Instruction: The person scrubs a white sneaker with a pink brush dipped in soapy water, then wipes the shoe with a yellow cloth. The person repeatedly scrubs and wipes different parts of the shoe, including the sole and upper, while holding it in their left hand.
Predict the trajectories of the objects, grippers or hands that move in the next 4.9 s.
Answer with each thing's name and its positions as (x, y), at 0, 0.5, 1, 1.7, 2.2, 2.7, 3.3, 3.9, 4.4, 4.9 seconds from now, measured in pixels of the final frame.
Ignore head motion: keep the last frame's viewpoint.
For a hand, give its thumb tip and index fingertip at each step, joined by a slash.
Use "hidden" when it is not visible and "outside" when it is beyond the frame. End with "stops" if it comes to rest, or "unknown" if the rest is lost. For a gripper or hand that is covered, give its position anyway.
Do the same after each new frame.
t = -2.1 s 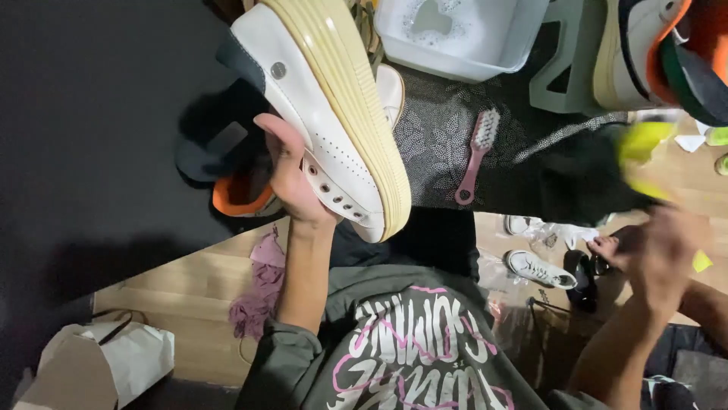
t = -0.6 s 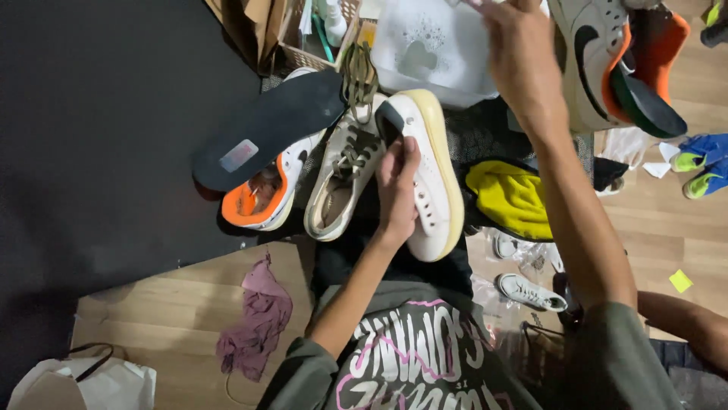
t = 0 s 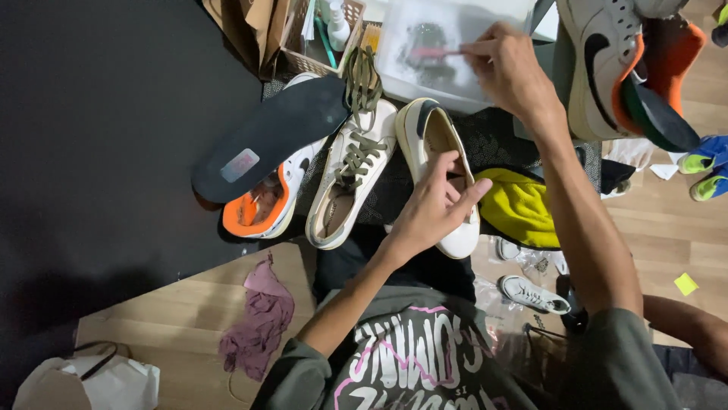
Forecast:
white laceless platform sneaker: (441, 177) (447, 180) (439, 176) (474, 255) (441, 198) (420, 189) stops
pink scrub brush: (446, 52) (448, 63) (491, 34) (518, 77) (503, 92) (487, 96) (450, 197) (475, 189) (443, 225) (469, 190)
left hand: (485, 191)/(458, 156) (440, 185)/(446, 145) (411, 181)/(419, 172) (449, 251)/(433, 260) (413, 210)/(399, 208) (411, 217)/(394, 193) (394, 204)/(389, 199) (384, 197)/(389, 205) (384, 195)/(392, 201) (386, 192)/(395, 200)
right hand: (475, 59)/(463, 47) (472, 61)/(463, 55) (513, 61)/(495, 33) (548, 103)/(547, 83) (516, 112)/(528, 111) (502, 124)/(511, 115) (460, 204)/(469, 191) (489, 196)/(486, 192) (448, 237)/(451, 230) (464, 208)/(469, 199)

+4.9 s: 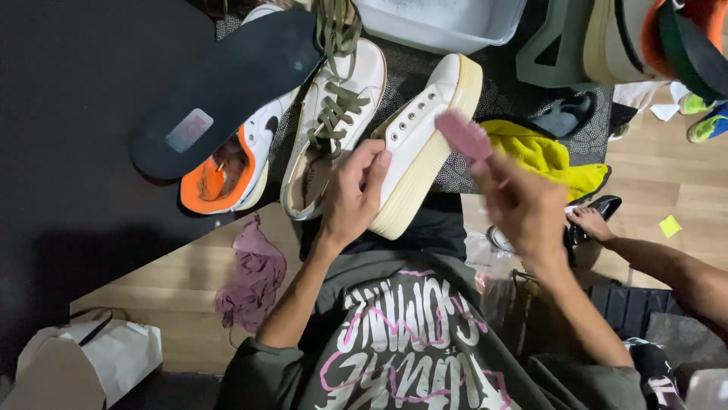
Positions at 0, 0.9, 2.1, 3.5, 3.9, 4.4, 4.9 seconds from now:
pink scrub brush: (477, 148) (483, 143) (413, 219) (414, 214) (473, 145) (455, 162) (433, 189)
left hand: (381, 153)/(391, 161) (380, 156)/(388, 165) (388, 147)/(397, 156) (386, 144)/(395, 153) (387, 144)/(395, 152) (382, 135)/(392, 148) (385, 141)/(397, 148)
right hand: (470, 169)/(476, 159) (492, 147)/(509, 100) (420, 245)/(413, 223) (436, 227)/(419, 204) (503, 154)/(499, 165) (469, 189)/(474, 203) (447, 212)/(439, 199)

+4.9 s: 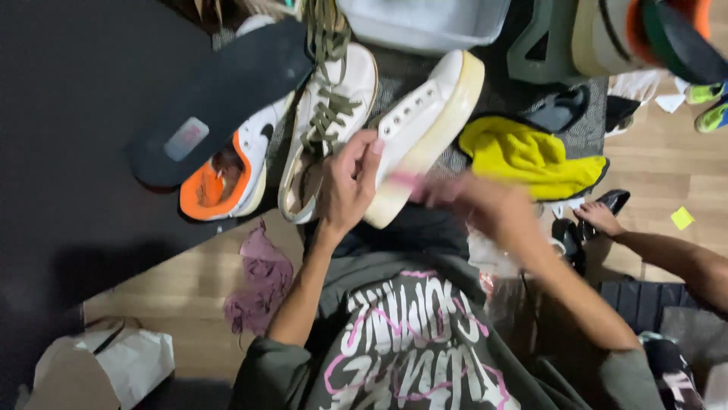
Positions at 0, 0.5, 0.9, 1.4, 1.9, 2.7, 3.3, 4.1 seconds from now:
pink scrub brush: (423, 186) (484, 117) (465, 134) (475, 112) (444, 148) (425, 178) (450, 129) (433, 154)
right hand: (438, 208)/(429, 195) (488, 125)/(490, 100) (472, 134)/(468, 118) (485, 102)/(486, 97) (455, 155)/(460, 152) (445, 154)/(454, 154) (468, 127)/(473, 131) (454, 156)/(456, 149)

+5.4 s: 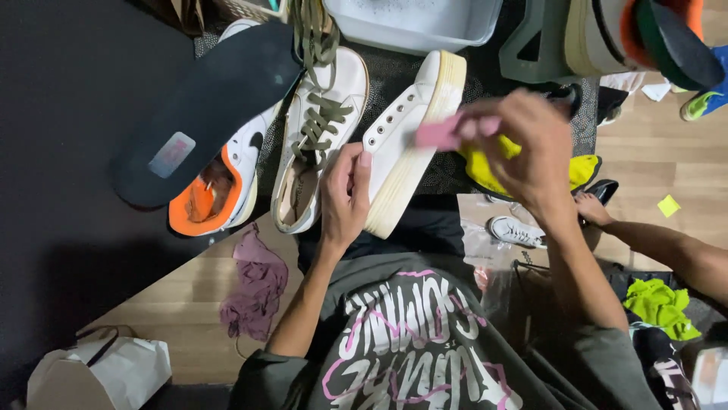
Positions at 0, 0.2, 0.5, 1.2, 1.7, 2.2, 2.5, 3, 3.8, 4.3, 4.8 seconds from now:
white laceless platform sneaker: (409, 141) (408, 142) (408, 143) (411, 145) (411, 145) (405, 144) (405, 146) (408, 144) (418, 142) (419, 150) (424, 158)
pink scrub brush: (455, 130) (486, 91) (476, 96) (495, 68) (495, 81) (484, 87) (465, 116) (433, 171) (407, 189) (448, 123) (479, 107)
left hand: (367, 157)/(371, 158) (367, 158)/(371, 159) (368, 159)/(371, 160) (371, 162)/(375, 162) (370, 163)/(374, 161) (367, 163)/(372, 160) (359, 155)/(371, 167) (362, 155)/(374, 168) (357, 185)/(380, 179) (349, 225)/(389, 156) (377, 233)/(393, 161)
right hand: (462, 128)/(467, 115) (479, 96)/(497, 73) (482, 99)/(500, 99) (509, 79)/(515, 69) (505, 93)/(517, 84) (492, 98)/(507, 101) (476, 135)/(481, 122) (465, 189)/(454, 172) (427, 202)/(424, 197) (456, 137)/(458, 128) (480, 123)/(486, 103)

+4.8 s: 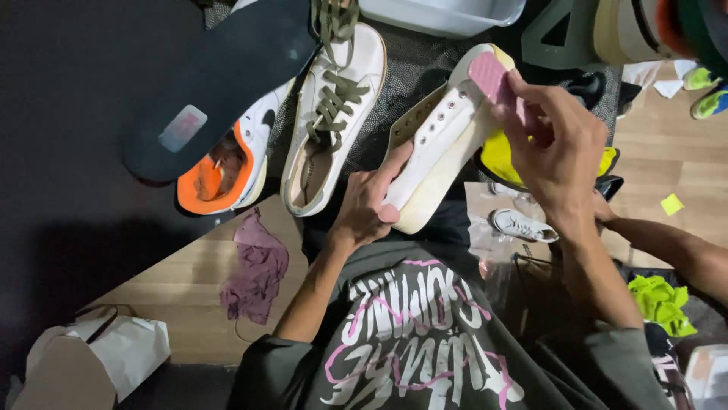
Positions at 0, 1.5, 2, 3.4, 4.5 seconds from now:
white laceless platform sneaker: (441, 141) (449, 136) (439, 123) (441, 123) (448, 114)
pink scrub brush: (502, 90) (486, 99) (490, 118) (494, 120) (463, 147)
left hand: (390, 215)/(407, 144) (426, 247)/(424, 149) (375, 188)/(406, 137) (397, 168)/(396, 151) (403, 127)/(411, 118)
right hand: (502, 107)/(510, 85) (487, 116)/(490, 115) (501, 123)/(501, 113) (499, 141)/(497, 101) (481, 167)/(486, 152)

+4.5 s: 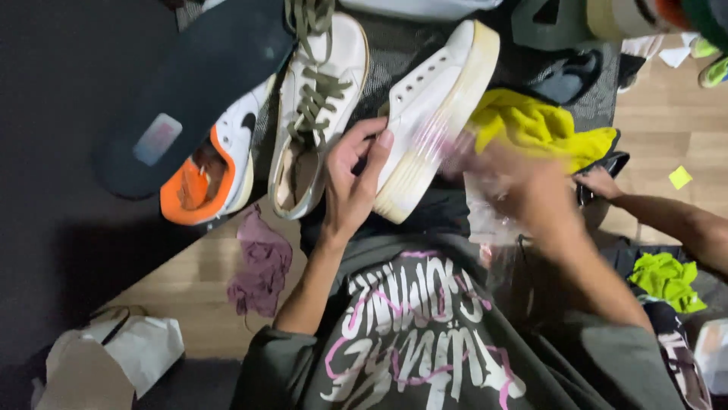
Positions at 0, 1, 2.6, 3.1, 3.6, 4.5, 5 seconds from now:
white laceless platform sneaker: (432, 120) (431, 122) (416, 144) (419, 144) (417, 148) (420, 156) (413, 153)
pink scrub brush: (452, 150) (467, 128) hidden hidden outside (512, 76) (487, 109)
left hand: (386, 136)/(395, 125) (394, 148)/(401, 131) (385, 165)/(388, 176) (392, 163)/(392, 180) (381, 171)/(390, 177) (384, 174)/(369, 190) (374, 174)/(365, 190)
right hand: (471, 169)/(475, 154) (477, 168)/(456, 143) unknown

